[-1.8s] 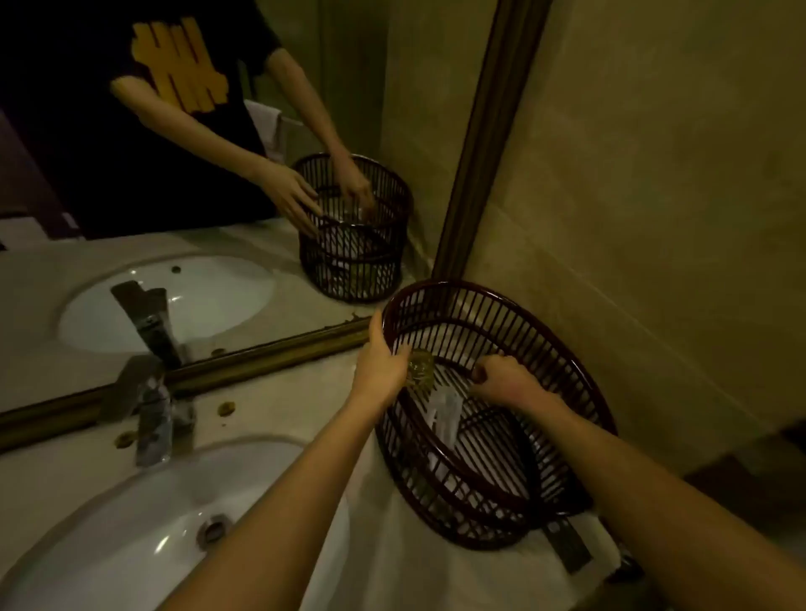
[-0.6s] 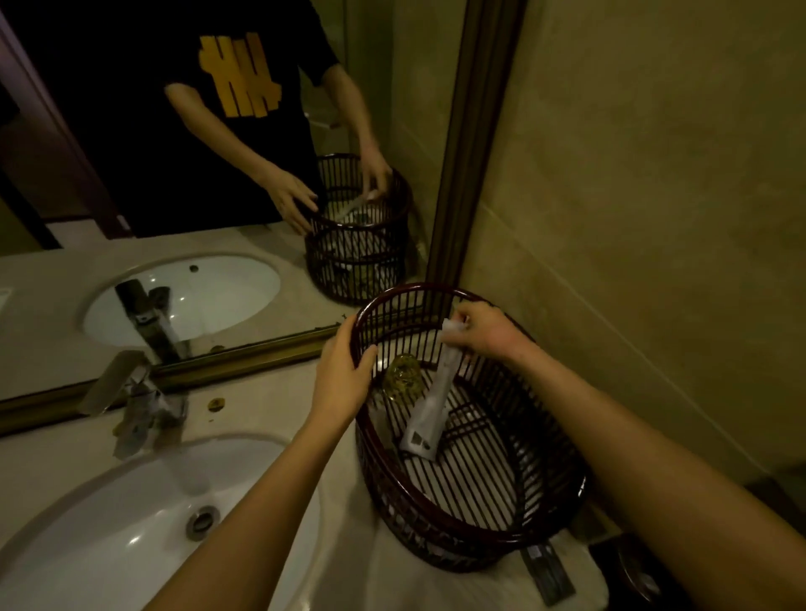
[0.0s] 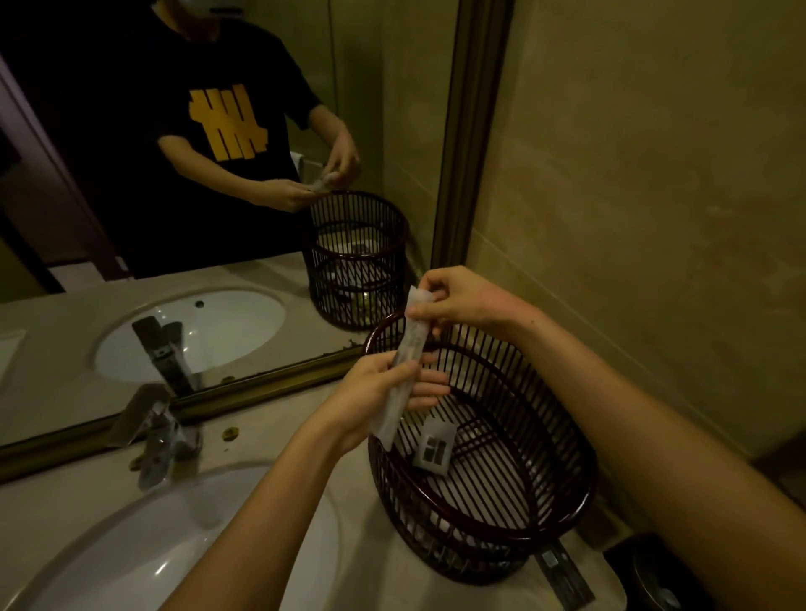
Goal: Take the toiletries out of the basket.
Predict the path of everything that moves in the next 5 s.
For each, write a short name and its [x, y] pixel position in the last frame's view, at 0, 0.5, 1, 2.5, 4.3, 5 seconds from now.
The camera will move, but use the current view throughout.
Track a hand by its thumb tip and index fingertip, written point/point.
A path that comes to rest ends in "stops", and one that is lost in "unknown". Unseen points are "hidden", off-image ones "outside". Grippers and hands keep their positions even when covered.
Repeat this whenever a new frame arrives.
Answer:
long white toothbrush packet: [403, 368] [358, 385] [353, 390] [354, 395] stops
small square white sachet: [436, 447] [436, 447] [436, 447] [440, 381] [356, 384] [355, 386]
long white comb packet: [398, 436] [398, 436] [398, 436] hidden hidden [396, 355]
left hand: [419, 362]/[434, 361] [372, 382]/[385, 366] [367, 383]/[381, 372] [358, 370]/[380, 376] [361, 380]/[375, 374] [323, 356]/[371, 364]
right hand: [410, 309]/[416, 309] [444, 377]/[446, 376] [438, 446]/[445, 400] [465, 368]/[465, 367] [394, 449]/[395, 443] [396, 314]/[387, 306]

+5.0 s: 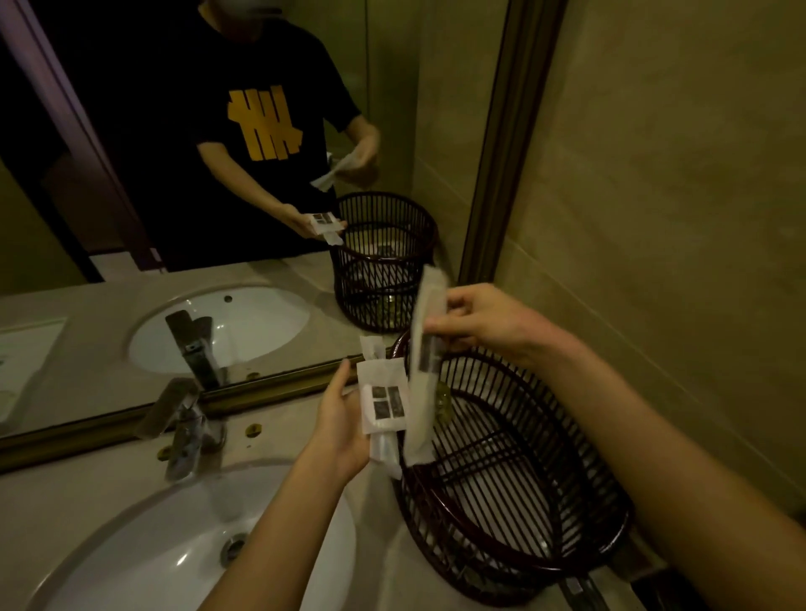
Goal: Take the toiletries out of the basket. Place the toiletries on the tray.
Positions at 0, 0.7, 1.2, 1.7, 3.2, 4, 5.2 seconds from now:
long white toothbrush packet: [380, 407] hidden hidden hidden hidden [374, 424] hidden
small square white sachet: [384, 396] [403, 399] [402, 398] [403, 397] [406, 401] [404, 402] [9, 599]
long white comb packet: [426, 365] [381, 400] [384, 406] [387, 405] [389, 412] [386, 412] outside
small round white soap: hidden hidden hidden hidden [387, 392] [384, 394] outside
yellow glass cup: [442, 404] [442, 404] [442, 404] [442, 404] [437, 402] [462, 362] [163, 447]
left hand: [351, 362]/[399, 372] [395, 394]/[405, 383] [399, 401]/[406, 383] [401, 396]/[406, 382] [394, 391]/[404, 383] [389, 385]/[405, 384] outside/[29, 567]
right hand: [429, 325]/[420, 315] [407, 327]/[418, 337] [464, 534]/[454, 516] [468, 518]/[456, 503] [422, 405]/[439, 371] [458, 367]/[465, 335] [145, 471]/[154, 415]

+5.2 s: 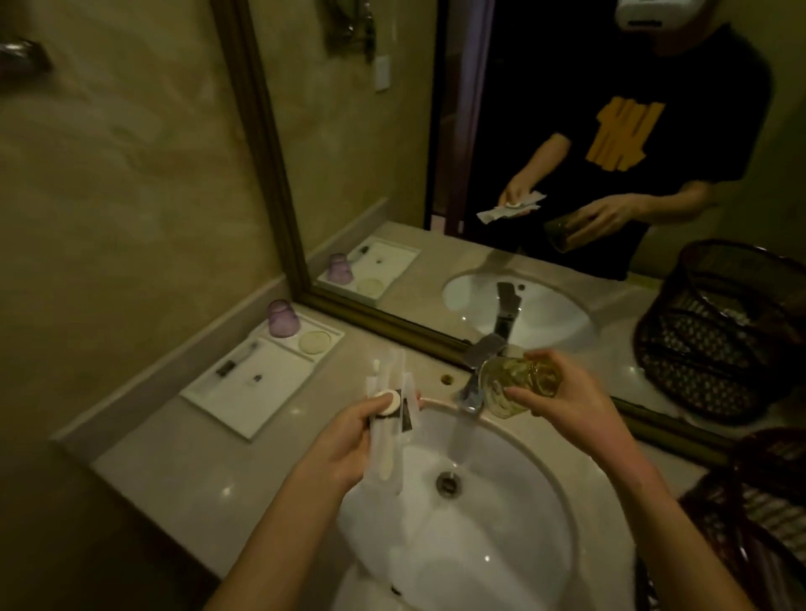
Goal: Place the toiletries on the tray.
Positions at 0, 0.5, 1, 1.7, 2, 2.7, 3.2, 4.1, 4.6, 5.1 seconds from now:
long white toothbrush packet: hidden hidden hidden [196, 351] [205, 350] hidden hidden [217, 340] [192, 341] [186, 344]
small square white sachet: [403, 411] [294, 385] [193, 367] [207, 345] [216, 345] [218, 338] [220, 333] [221, 340] [191, 328] [187, 331]
long white comb packet: [388, 425] [287, 398] [195, 376] [204, 357] [213, 356] [228, 356] [223, 341] [219, 340] [249, 348] [245, 368]
small round white soap: [387, 402] [284, 380] [193, 363] [203, 344] [213, 343] [217, 336] hidden hidden hidden hidden
yellow glass cup: [516, 383] [395, 365] [288, 350] [297, 331] [300, 331] [294, 327] stops
left hand: [398, 401]/[415, 401] [293, 379]/[310, 377] [199, 362]/[220, 365] [207, 340]/[228, 346] [216, 339]/[237, 346] [221, 330]/[246, 342] [215, 321]/[239, 333] [221, 338]/[241, 343] [202, 332]/[215, 331] [195, 332]/[208, 331]
right hand: [506, 392]/[523, 357] [384, 375]/[403, 341] [273, 353]/[301, 332] [290, 337]/[302, 319] [287, 338]/[307, 315] [214, 346]/[227, 339] [243, 401]/[246, 404] [191, 359]/[189, 377] [232, 375]/[229, 385] [229, 391]/[245, 400]

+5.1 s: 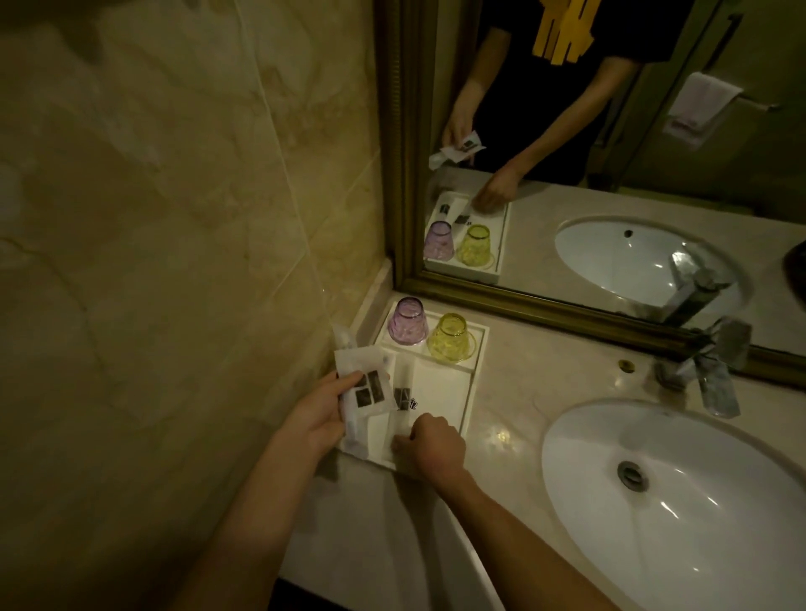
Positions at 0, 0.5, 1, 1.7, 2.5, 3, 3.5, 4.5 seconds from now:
long white toothbrush packet: [351, 394] [404, 382] [375, 399] [404, 406] [428, 413] [420, 426] [424, 417] [432, 398]
small square white sachet: [365, 383] [423, 382] [449, 393] [451, 402] stops
left hand: [362, 378]/[367, 369] [423, 377]/[425, 368] [391, 384]/[400, 378] [422, 391]/[434, 389] [397, 449]/[405, 432] [398, 460]/[407, 423] [387, 464]/[396, 434] [423, 443]/[428, 427]
right hand: [397, 435]/[416, 439] [434, 403]/[445, 415] [452, 408]/[457, 420] [438, 359]/[435, 380] [438, 379]/[447, 383] [418, 395]/[413, 384] [413, 400]/[411, 392] [454, 392]/[455, 396]

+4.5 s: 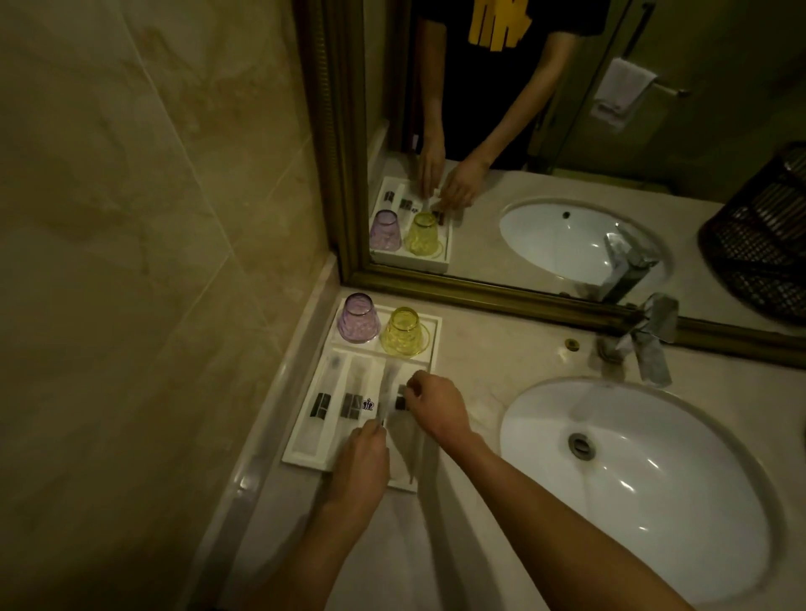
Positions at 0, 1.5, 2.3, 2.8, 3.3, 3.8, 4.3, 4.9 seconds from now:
long white toothbrush packet: [388, 397] [389, 400] [387, 399] [392, 404] [394, 408] [377, 418] [370, 413] [369, 416]
left hand: [382, 445]/[386, 428] [389, 434]/[388, 430] [394, 424]/[394, 428] [394, 432]/[392, 430] [387, 458]/[381, 445] [357, 467]/[350, 448] [340, 480]/[340, 454] [346, 482]/[350, 462]
right hand: [410, 389]/[412, 392] [388, 363]/[391, 373] [377, 383]/[391, 389] [395, 375]/[391, 376] [402, 371]/[400, 362] [390, 375]/[395, 366] [382, 372]/[386, 357] [373, 414]/[379, 384]

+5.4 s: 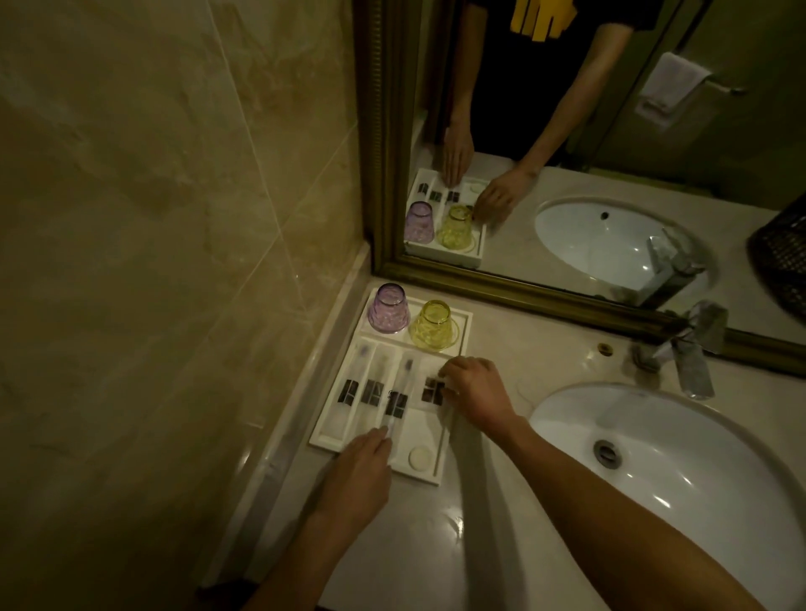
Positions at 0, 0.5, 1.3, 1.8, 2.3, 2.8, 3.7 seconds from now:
left hand: [387, 467]/[391, 435] [388, 486]/[396, 455] [398, 473]/[409, 445] [391, 505]/[394, 459] [390, 456]/[396, 408] [388, 447]/[397, 403] [390, 446]/[397, 404]
right hand: [450, 393]/[446, 380] [438, 396]/[438, 383] [436, 442]/[436, 443] [441, 425]/[436, 401] [433, 327]/[458, 294] [435, 317]/[455, 301] [436, 332]/[456, 309]

